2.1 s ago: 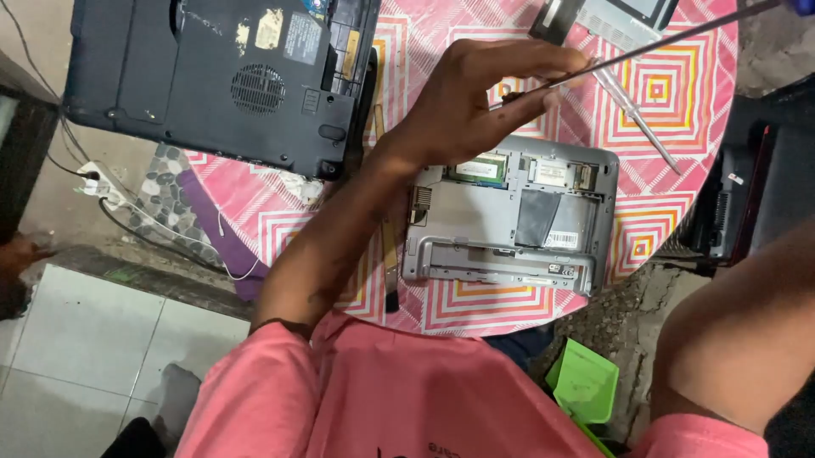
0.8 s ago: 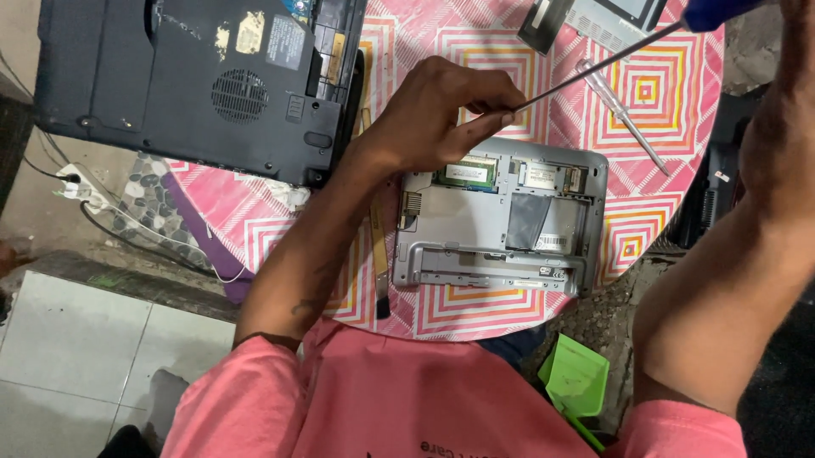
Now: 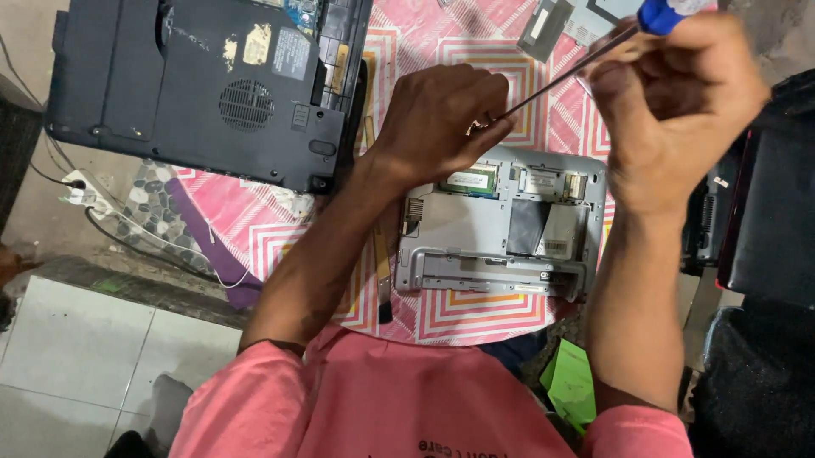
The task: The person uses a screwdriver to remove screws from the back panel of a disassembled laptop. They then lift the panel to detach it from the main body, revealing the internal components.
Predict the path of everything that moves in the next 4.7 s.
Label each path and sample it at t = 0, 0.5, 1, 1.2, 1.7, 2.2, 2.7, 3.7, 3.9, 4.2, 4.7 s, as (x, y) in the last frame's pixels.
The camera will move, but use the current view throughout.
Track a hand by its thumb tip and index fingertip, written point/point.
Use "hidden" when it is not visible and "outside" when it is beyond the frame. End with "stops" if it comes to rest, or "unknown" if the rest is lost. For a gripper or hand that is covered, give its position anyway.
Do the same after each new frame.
long screwdriver with blue and white handle: (609, 46) (605, 53) (636, 71) (610, 57) (633, 54) (638, 59) (646, 49) (643, 50) (635, 49) (623, 48) (636, 50)
left hand: (506, 116)/(487, 117) (528, 129)/(503, 112) (511, 121)/(499, 119) (514, 134)/(503, 115) (507, 122)/(501, 118) (512, 119)/(493, 124) (512, 130)/(494, 114) (487, 139)/(494, 126) (483, 139)/(492, 128) (494, 131)/(495, 126) (501, 125)/(498, 114)
right hand: (621, 51)/(647, 40) (533, 89)/(537, 101) (522, 96)/(526, 97) (516, 98)/(525, 103) (524, 94)/(527, 98) (525, 95)/(524, 97) (544, 87)/(533, 102) (544, 87)/(537, 104) (539, 88)/(534, 104) (533, 92)/(522, 102) (526, 96)/(524, 99)

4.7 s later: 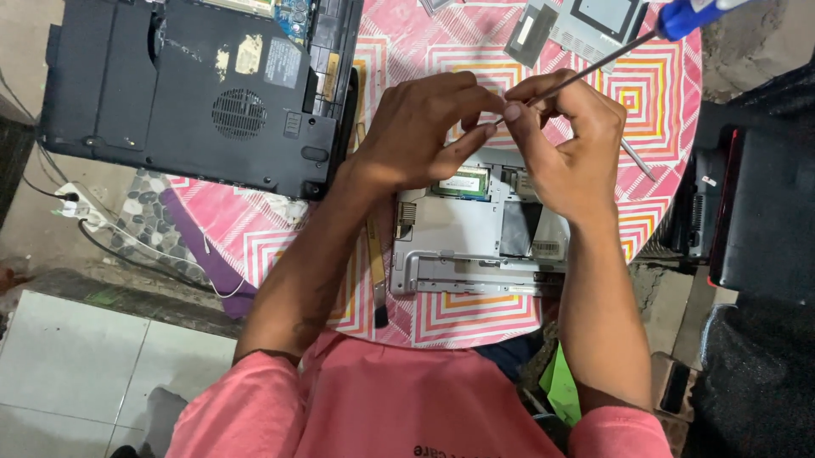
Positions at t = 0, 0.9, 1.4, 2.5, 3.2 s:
long screwdriver with blue and white handle: (618, 53) (626, 55) (573, 134) (551, 127) (545, 150)
left hand: (490, 128)/(487, 118) (480, 106)/(475, 120) (471, 132)/(489, 133) (476, 181)/(487, 175) (463, 198)/(474, 192)
right hand: (513, 99)/(511, 102) (531, 105)/(524, 120) (460, 182)/(458, 196) (464, 182)/(452, 197) (460, 191)/(446, 202)

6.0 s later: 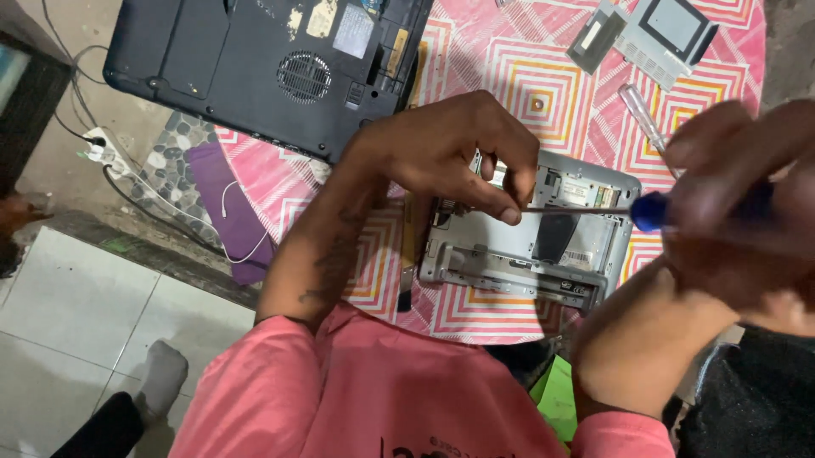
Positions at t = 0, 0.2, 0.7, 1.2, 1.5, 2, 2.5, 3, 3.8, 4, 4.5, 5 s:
long screwdriver with blue and white handle: (611, 212) (627, 172) (611, 146) (613, 154) (596, 174) (601, 190) (567, 184) (578, 199) (705, 211) (697, 202) (705, 211) (702, 227)
left hand: (526, 219)/(523, 208) (532, 202)/(529, 203) (521, 205)/(518, 194) (523, 199)/(494, 191) (498, 210)/(481, 205) (506, 215)/(496, 205) (501, 209)/(477, 199) (488, 206)/(482, 206) (457, 210)/(473, 200) (468, 221)/(475, 205) (479, 198)/(483, 194) (501, 243)/(518, 231)
right hand: (792, 261)/(788, 223) outside/(782, 119) (541, 164)/(539, 168) (537, 184)/(525, 166) (532, 203)/(515, 192) (503, 205)/(514, 208) (494, 205)/(501, 205) (490, 204)/(492, 203) (665, 207)/(634, 202) (662, 204)/(629, 200) (674, 206)/(641, 206) (596, 223)/(577, 228)

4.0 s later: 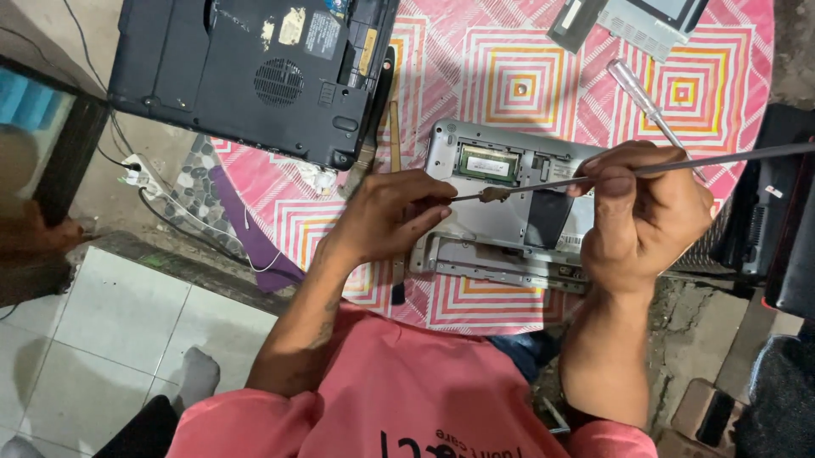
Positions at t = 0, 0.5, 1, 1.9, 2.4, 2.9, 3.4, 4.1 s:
long screwdriver with blue and white handle: (669, 167) (673, 174) (666, 189) (533, 237) (543, 280) (517, 302) (526, 292) (521, 323)
left hand: (448, 208)/(454, 191) (449, 182)/(452, 178) (467, 223)/(482, 210) (440, 273)/(446, 260) (444, 294)/(450, 288) (436, 300)/(434, 292) (440, 312)/(437, 295) (453, 314)/(439, 303)
right hand: (619, 169)/(597, 171) (636, 171)/(613, 176) (557, 196)/(546, 204) (580, 247)/(650, 233) (575, 270)/(721, 329) (573, 390)/(641, 372) (641, 453)/(703, 339) outside/(572, 274)

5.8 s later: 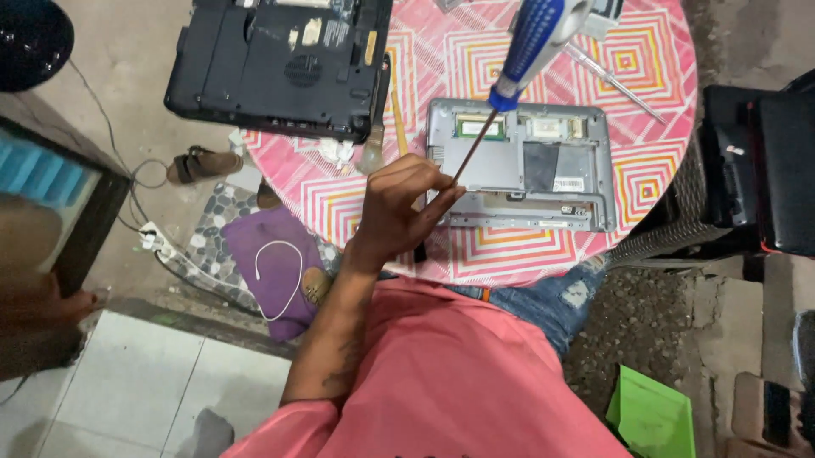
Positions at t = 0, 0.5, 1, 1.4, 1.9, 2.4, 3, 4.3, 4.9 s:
long screwdriver with blue and white handle: (500, 104) (485, 121) (502, 135) (507, 152) (533, 113) (501, 100) (511, 97) (506, 107) (584, 106)
left hand: (462, 187)/(449, 191) (462, 194)/(450, 201) (463, 202)/(443, 210) (467, 202)/(446, 208) (468, 203)/(453, 193) (448, 192)/(448, 189) (455, 190)/(445, 199) (466, 194)/(443, 197) (431, 209)/(438, 195)
right hand: (807, 257)/(800, 242) outside/(813, 306) outside (662, 364)/(723, 320) (521, 127)/(508, 131) (448, 165)/(451, 158) (457, 161)/(447, 164) (449, 176)/(444, 177) (491, 161)/(481, 171)

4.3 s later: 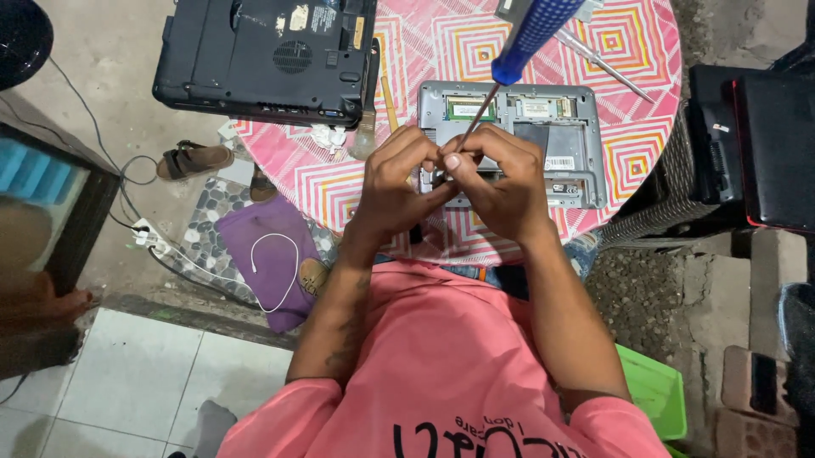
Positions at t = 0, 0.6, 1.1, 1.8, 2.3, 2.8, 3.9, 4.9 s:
long screwdriver with blue and white handle: (500, 80) (578, 77) (646, 92) (608, 91) (568, 86) (563, 82) (550, 83) (579, 128)
left hand: (463, 170)/(440, 173) (428, 187)/(435, 172) (435, 189)/(436, 189) (485, 184)/(491, 174) (479, 185)/(479, 185) (475, 179)/(475, 179) (469, 181)/(480, 177) (482, 187)/(485, 180)
right hand: (445, 151)/(441, 153) (487, 135)/(477, 147) (542, 131)/(520, 143) (512, 149)/(502, 159) (548, 108)/(556, 82) (564, 76)/(688, 7) (549, 59)/outside (517, 120)/(492, 102)

